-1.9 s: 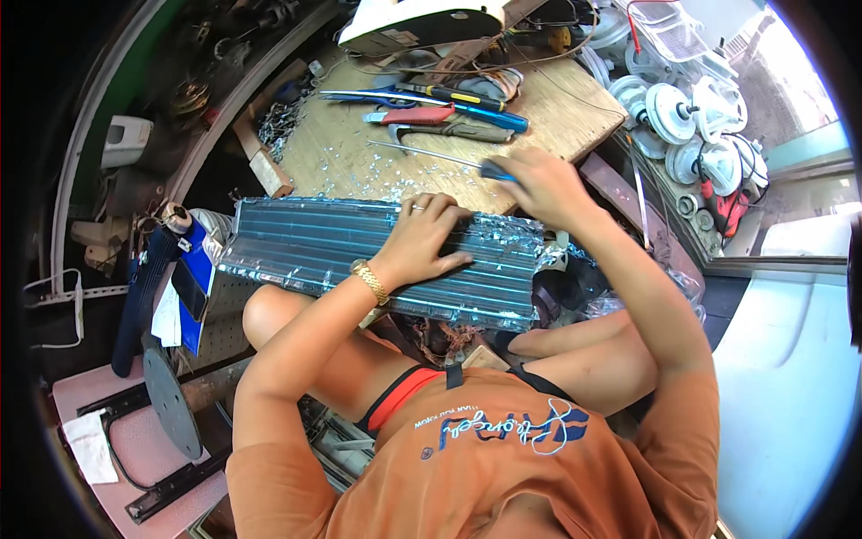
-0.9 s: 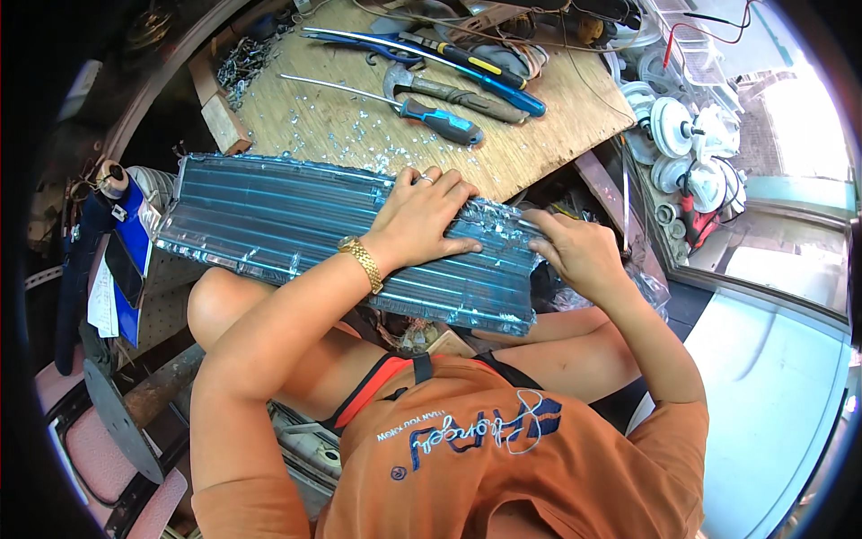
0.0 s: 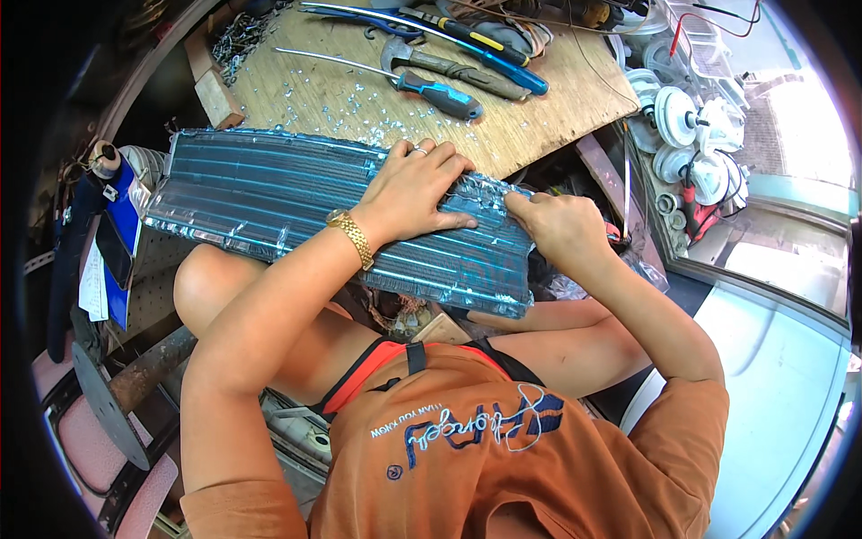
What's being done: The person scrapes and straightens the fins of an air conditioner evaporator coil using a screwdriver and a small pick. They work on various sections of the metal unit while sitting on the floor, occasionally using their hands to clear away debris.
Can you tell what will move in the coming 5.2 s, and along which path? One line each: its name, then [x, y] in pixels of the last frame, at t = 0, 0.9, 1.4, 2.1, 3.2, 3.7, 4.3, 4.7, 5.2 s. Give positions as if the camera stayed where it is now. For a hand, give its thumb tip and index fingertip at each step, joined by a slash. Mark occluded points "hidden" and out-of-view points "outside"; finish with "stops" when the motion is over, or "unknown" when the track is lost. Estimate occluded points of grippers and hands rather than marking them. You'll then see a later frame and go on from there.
blue finned evaporator coil: [331, 209] [343, 213] [354, 214] [359, 214] [345, 209] [353, 213] [367, 213] [364, 215] [352, 213]
long screwdriver with blue and black handle: [382, 73] [382, 73] [382, 73] [382, 73] [606, 215] [607, 269] [612, 251] [622, 271] [615, 241]
red utility knife: hidden hidden [587, 207] [543, 169] [505, 115] stops
left hand: [470, 223]/[469, 169] [468, 224]/[469, 169] [469, 217]/[467, 170] [497, 208]/[495, 186] [548, 256]/[583, 188] [569, 268]/[579, 258] [572, 255]/[568, 249] [594, 269]/[586, 262] [591, 254]/[585, 245]
right hand: [521, 217]/[525, 212] [553, 227]/[551, 222] [576, 219]/[585, 201] [534, 181]/[547, 165] [653, 254]/[644, 233] [654, 312]/[643, 286] [643, 288]/[642, 255] [655, 310]/[653, 278] [663, 280]/[655, 246]

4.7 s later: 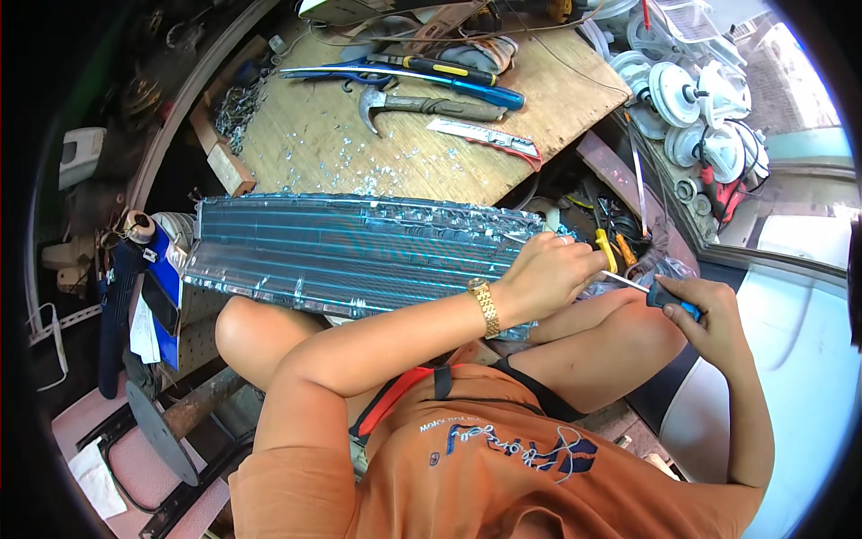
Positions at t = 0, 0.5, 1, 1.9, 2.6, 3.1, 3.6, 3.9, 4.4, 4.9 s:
long screwdriver with blue and black handle: [621, 280] [607, 251] [626, 273] [624, 299] [603, 297] [611, 302] [587, 309] [584, 309] [565, 311] [585, 296]
left hand: [598, 279]/[590, 273] [593, 264]/[586, 256] [610, 283]/[608, 272] [601, 301]/[605, 290] [594, 306]/[589, 292] [492, 247]/[488, 184] [500, 259]/[475, 210] [502, 254]/[471, 209] [501, 247]/[473, 204] [499, 243]/[462, 190]
right hand: [668, 315]/[662, 280] [670, 281]/[658, 245] [679, 306]/[674, 283] [679, 357]/[672, 320] [659, 357]/[649, 324] [662, 377]/[660, 337] [636, 387]/[631, 351] [641, 387]/[634, 353] [612, 390]/[602, 362] [634, 377]/[635, 341]

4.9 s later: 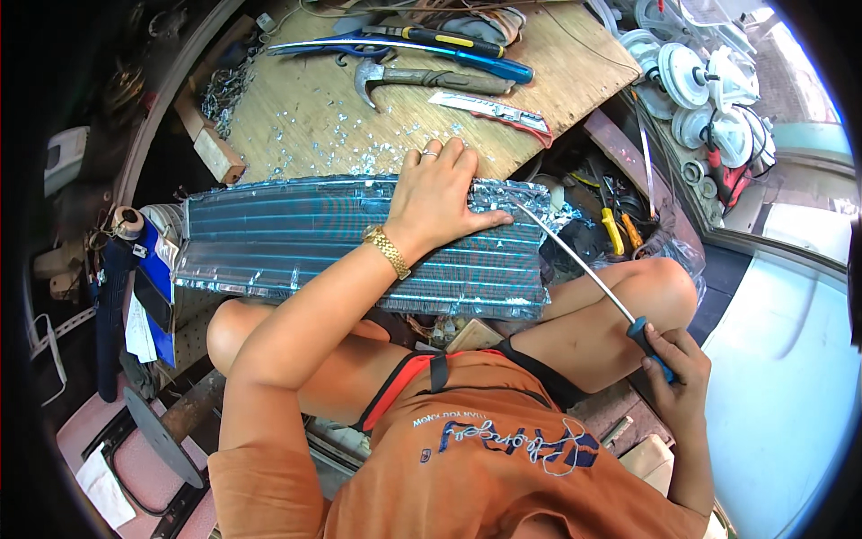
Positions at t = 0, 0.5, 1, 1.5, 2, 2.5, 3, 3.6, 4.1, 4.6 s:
long screwdriver with blue and black handle: [598, 282] [599, 278] [593, 278] [603, 267] [627, 274] [623, 265] [630, 273] [624, 267] [629, 278] [623, 276]
left hand: [506, 224]/[465, 168] [507, 226]/[466, 175] [505, 224]/[462, 170] [506, 224]/[467, 172] [512, 214]/[486, 171] [518, 219]/[486, 180] stops
right hand: [646, 366]/[647, 329] [656, 357]/[651, 316] [642, 353]/[643, 314] [660, 334]/[651, 298] [671, 352]/[673, 317] [681, 332]/[670, 300] [682, 346]/[684, 315] [681, 333]/[680, 307] [682, 349]/[683, 316] [678, 348]/[677, 313]

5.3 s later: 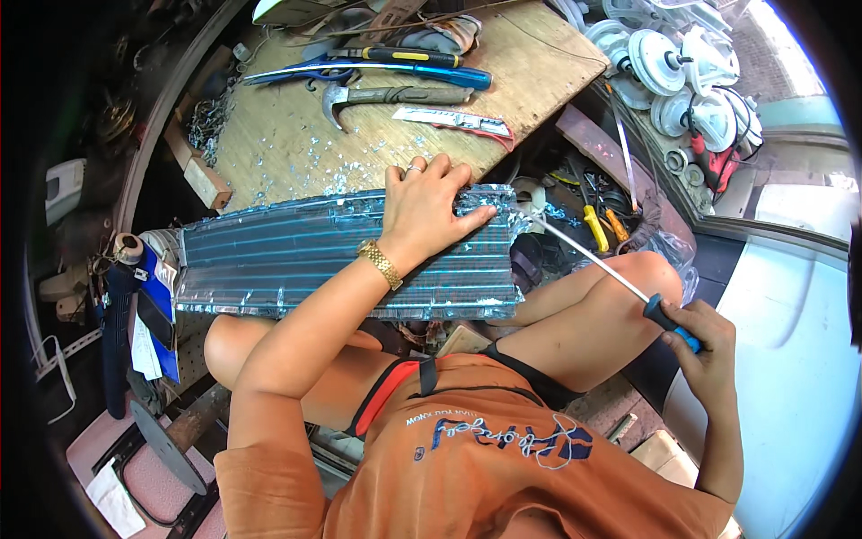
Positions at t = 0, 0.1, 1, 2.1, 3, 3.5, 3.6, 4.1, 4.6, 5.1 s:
long screwdriver with blue and black handle: [618, 276] [606, 275] [608, 279] [605, 299] [599, 288] [610, 288] [609, 286] [593, 284] [599, 279] [587, 241]
left hand: [490, 214]/[463, 184] [491, 213]/[466, 185] [495, 224]/[477, 186] [496, 203]/[481, 181] [500, 202]/[480, 180] [508, 221]/[482, 183] [508, 222]/[481, 183] [506, 225]/[484, 185] [505, 227]/[482, 185] [501, 227]/[482, 178]
right hand: [664, 340]/[666, 308] [659, 343]/[661, 311] [660, 341]/[662, 309] [634, 355]/[639, 331] [640, 349]/[645, 322] [668, 341]/[666, 313] [670, 339]/[668, 313] [643, 342]/[644, 326] [657, 340]/[656, 315] [666, 299]/[664, 271]

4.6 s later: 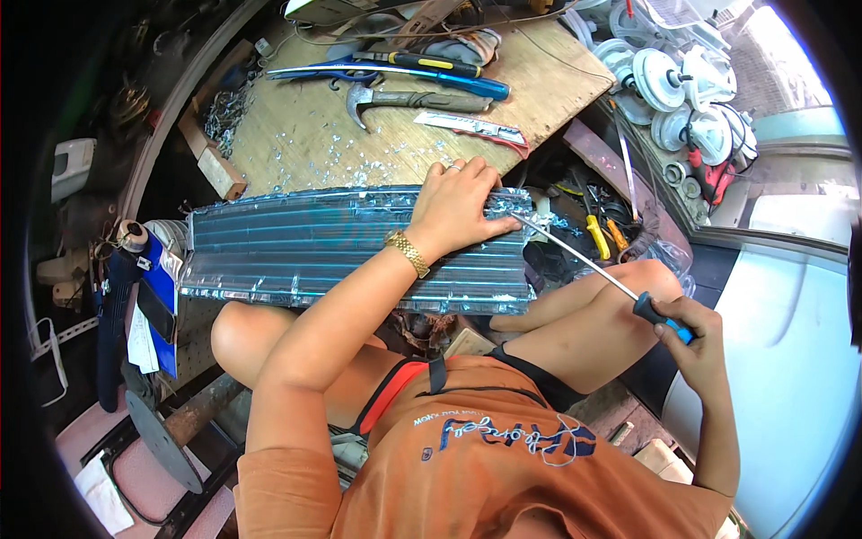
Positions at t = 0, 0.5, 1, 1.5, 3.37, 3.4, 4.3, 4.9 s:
blue finned evaporator coil: [356, 249] [358, 258] [359, 251] [378, 246] [357, 255] stops
long screwdriver with blue and black handle: [606, 275] [596, 241] [610, 239] [604, 250] [375, 157] stops
red utility knife: [473, 128] [473, 128] [473, 128] [473, 128] [530, 179] [536, 191] [527, 219] [527, 213]
left hand: [514, 229]/[493, 190] [511, 229]/[493, 183] [512, 227]/[492, 193] [531, 237]/[514, 190] [480, 243]/[465, 191] stops
right hand: [659, 334]/[657, 310] [666, 294]/[664, 268] [684, 294]/[680, 259] [670, 324]/[666, 288] [531, 181]/[523, 158] [539, 195]/[530, 173] [547, 230]/[537, 222] [548, 222]/[538, 215]

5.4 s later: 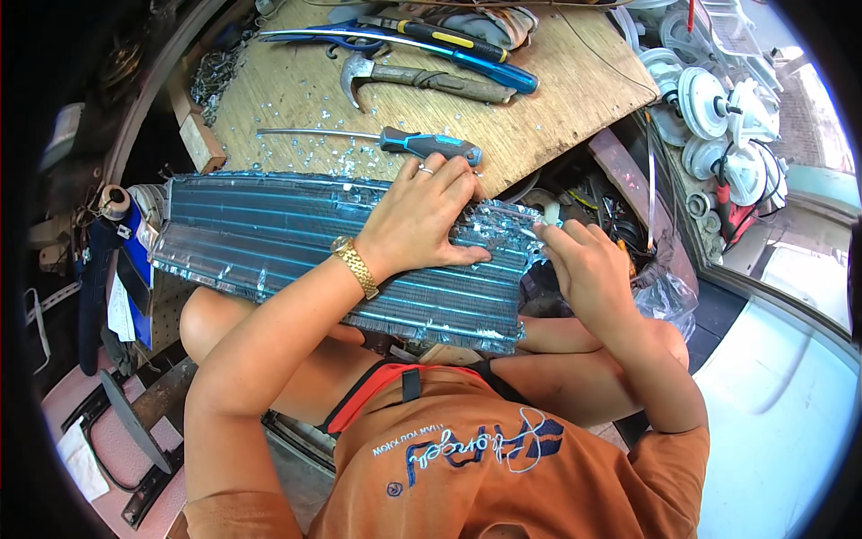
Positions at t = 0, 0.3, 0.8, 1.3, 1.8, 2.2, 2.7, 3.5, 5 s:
blue finned evaporator coil: [334, 252] [333, 253] [328, 252] [331, 249] [331, 251] [331, 253] [334, 252] [335, 250] [333, 229]
red utility knife: [536, 233] [545, 224] [520, 230] [541, 202] [550, 206] [535, 235] [538, 230] [544, 222] [485, 145]
left hand: [482, 258]/[471, 199] [484, 255]/[471, 196] [477, 235]/[472, 195] [474, 224]/[485, 194] [479, 222]/[479, 202] [481, 235]/[481, 198] [476, 237]/[481, 197] [482, 230]/[475, 195] [234, 202]/[213, 160]
right hand: [550, 253]/[541, 238] [553, 243]/[550, 230] [536, 251]/[534, 232] [541, 214]/[544, 204] [542, 221]/[557, 197] [533, 251]/[541, 225] [519, 245]/[530, 229] [547, 230]/[554, 221] [462, 159]/[484, 140]

